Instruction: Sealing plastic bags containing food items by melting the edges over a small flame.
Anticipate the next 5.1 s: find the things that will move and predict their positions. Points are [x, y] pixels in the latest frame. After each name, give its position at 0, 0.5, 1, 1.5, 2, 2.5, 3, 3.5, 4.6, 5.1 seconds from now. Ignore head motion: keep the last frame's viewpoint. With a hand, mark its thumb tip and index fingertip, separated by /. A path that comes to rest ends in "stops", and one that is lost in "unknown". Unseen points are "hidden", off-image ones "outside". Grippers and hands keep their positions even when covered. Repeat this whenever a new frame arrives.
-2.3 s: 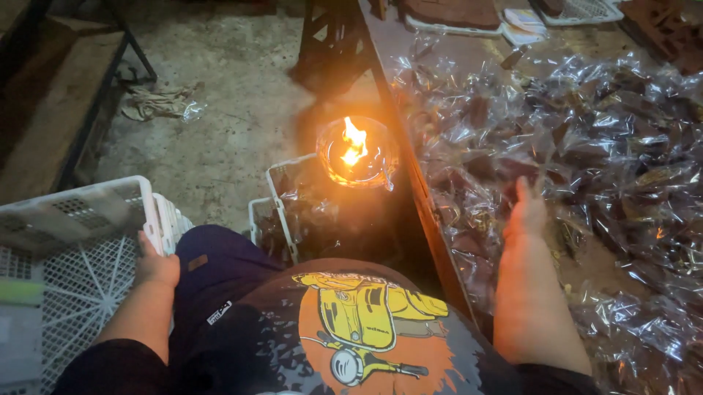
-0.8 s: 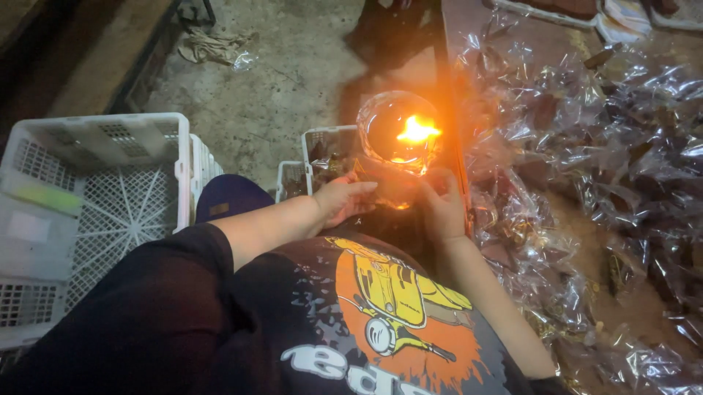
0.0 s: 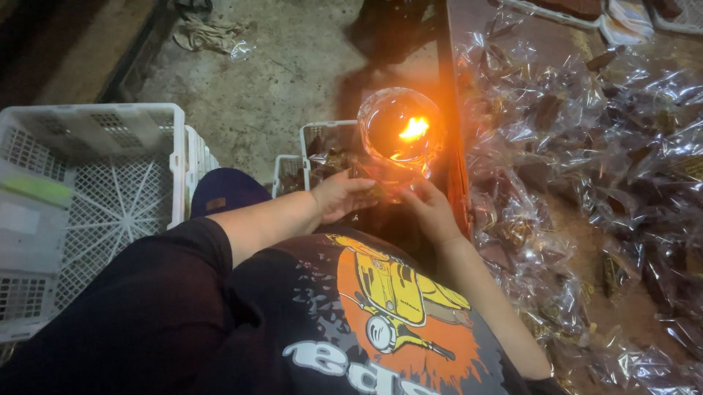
clear plastic bag of brown food: [384, 187] [374, 194] [383, 197] [392, 196] [392, 165] [397, 188] [386, 211] hidden hidden hidden
clear plastic bag of brown food: hidden hidden hidden hidden hidden hidden hidden [489, 188] [394, 213] [384, 192]
left hand: [379, 182]/[377, 172] [372, 174]/[370, 178] [371, 182]/[369, 183] [396, 222]/[389, 202] [386, 173]/[391, 187] [405, 184]/[398, 198] [392, 204]/[390, 194] [372, 199]/[368, 190] [382, 189]/[392, 213] [372, 182]/[374, 175]
right hand: [397, 189]/[403, 193] [390, 190]/[387, 182] [411, 186]/[412, 178] [428, 187]/[425, 193] [452, 171]/[445, 166] [420, 173]/[411, 176] [401, 193]/[405, 200] [493, 183]/[495, 187] [415, 196]/[424, 183] [396, 207]/[399, 202]

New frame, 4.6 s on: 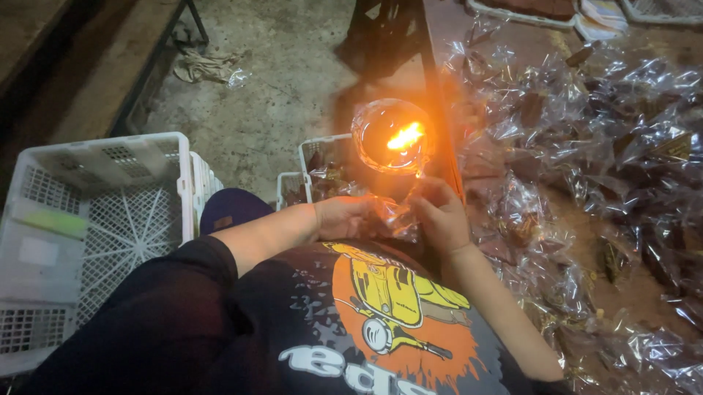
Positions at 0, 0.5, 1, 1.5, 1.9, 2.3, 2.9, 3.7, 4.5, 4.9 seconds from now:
clear plastic bag of brown food: [392, 214] [382, 196] [385, 208] [380, 204] [387, 205] [377, 205] [393, 201] [386, 162] [380, 209] hidden
left hand: [379, 193]/[391, 214] [370, 187]/[371, 181] [378, 194]/[383, 192] [378, 207]/[377, 193] [374, 196]/[371, 196] [374, 189]/[370, 190] [391, 229]/[385, 209] [384, 167]/[386, 187] [385, 208]/[380, 188] [380, 206]/[375, 190]
right hand: [411, 197]/[418, 183] [395, 210]/[397, 204] [398, 194]/[397, 195] [386, 204]/[388, 200] [411, 188]/[420, 180] [395, 204]/[401, 203] [425, 181]/[421, 184] [446, 175]/[436, 175] [411, 191]/[415, 191] [478, 183]/[478, 182]

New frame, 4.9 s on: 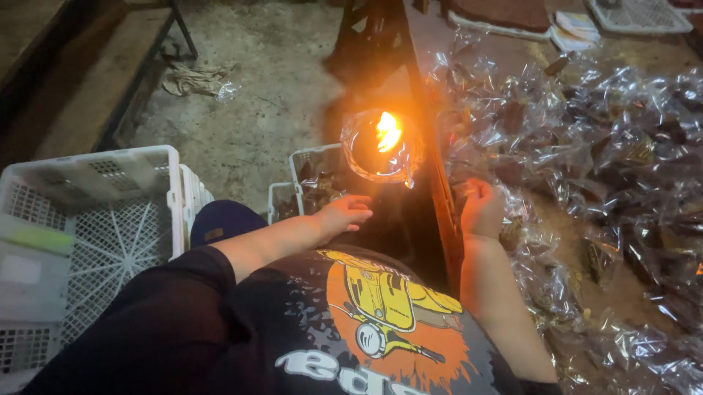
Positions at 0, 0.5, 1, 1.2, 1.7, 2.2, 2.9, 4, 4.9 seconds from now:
clear plastic bag of brown food: [467, 189] [390, 214] [385, 202] [383, 203] [375, 203] [369, 204] [374, 204] [372, 206] [370, 221]
left hand: [372, 212]/[367, 197] [373, 203]/[378, 196] [367, 200]/[365, 185] [367, 207]/[367, 186] [357, 176]/[377, 187] [362, 191]/[376, 195] [372, 198]/[366, 194] [372, 199]/[371, 196] [362, 184]/[386, 209]
right hand: [467, 188]/[467, 186] [395, 203]/[394, 197] [392, 193]/[378, 200] [391, 201]/[397, 195] [388, 205]/[385, 208] [383, 213]/[382, 204] [378, 217]/[373, 211] [376, 206]/[380, 207] [359, 224]/[354, 230]

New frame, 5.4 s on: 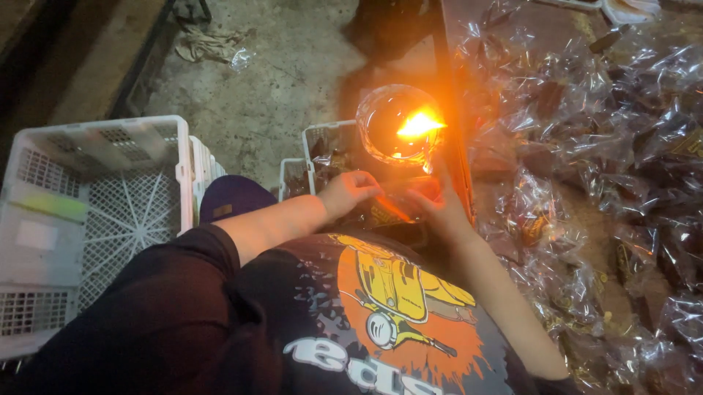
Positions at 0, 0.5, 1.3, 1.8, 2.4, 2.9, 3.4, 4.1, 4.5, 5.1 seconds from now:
clear plastic bag of brown food: [397, 200] [393, 199] [391, 165] [405, 191] [375, 206] hidden hidden hidden hidden hidden
clear plastic bag of brown food: hidden hidden hidden hidden hidden [503, 162] [508, 176] [394, 196] [392, 194] [385, 188]
left hand: [382, 188]/[378, 189] [383, 201]/[383, 180] [388, 168]/[398, 179] [401, 200]/[401, 207] [381, 189]/[378, 187] [377, 196]/[376, 191] [379, 198]/[379, 191] [385, 202]/[384, 187] [376, 181]/[378, 179] [376, 193]/[375, 171]
right hand: [395, 193]/[421, 158] [398, 186]/[402, 202] [441, 167]/[441, 159] [415, 179]/[412, 173] [433, 175]/[436, 175] [516, 174]/[518, 170] [530, 169]/[538, 155] [406, 192]/[415, 192] [411, 187]/[413, 191] [392, 205]/[395, 200]

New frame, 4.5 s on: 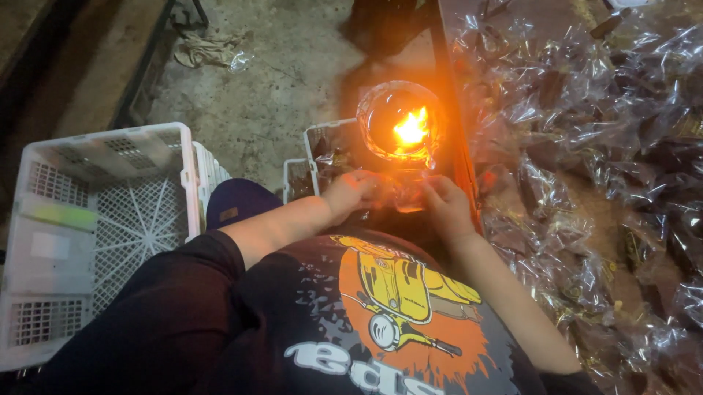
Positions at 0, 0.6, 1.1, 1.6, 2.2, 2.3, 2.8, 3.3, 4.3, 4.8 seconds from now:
clear plastic bag of brown food: [398, 191] [391, 185] [398, 190] [387, 188] [393, 191] [397, 193] [389, 194] [400, 195] [399, 200] [390, 153]
left hand: [382, 178]/[384, 177] [382, 190]/[380, 169] [380, 182]/[382, 168] [386, 197]/[380, 167] [393, 189]/[384, 192] [390, 187]/[386, 188] [393, 192]/[389, 171] [386, 193]/[384, 193] [402, 226]/[401, 203] [392, 156]/[396, 173]
right hand: [417, 184]/[419, 187] [398, 203]/[401, 197] [402, 199]/[410, 196] [383, 212]/[396, 203] [401, 196]/[411, 196] [412, 187]/[420, 191] [385, 194]/[393, 198] [414, 186]/[431, 171] [405, 191]/[404, 181] [436, 172]/[433, 167]

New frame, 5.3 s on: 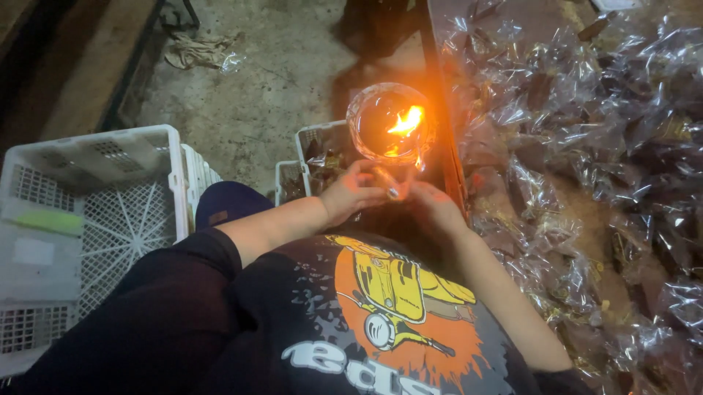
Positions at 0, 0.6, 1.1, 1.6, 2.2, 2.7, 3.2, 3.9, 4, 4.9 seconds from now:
clear plastic bag of brown food: hidden [481, 165] [387, 189] [379, 187] [381, 188] [392, 191] [380, 192] [400, 187] [394, 178] [393, 186]
left hand: [385, 192]/[379, 166] [372, 193]/[365, 184] [382, 192]/[384, 188] [379, 187]/[372, 168] [375, 185]/[376, 177] [378, 191]/[372, 192] [371, 176]/[368, 177] [390, 210]/[382, 212] [386, 198]/[383, 204] [383, 190]/[378, 174]
right hand: [398, 185]/[385, 190] [468, 172]/[479, 169] [412, 186]/[411, 182] [398, 193]/[400, 196] [392, 187]/[395, 190] [409, 182]/[418, 170] [404, 191]/[408, 190] [434, 176]/[433, 172] [442, 167]/[442, 163] [412, 179]/[410, 181]

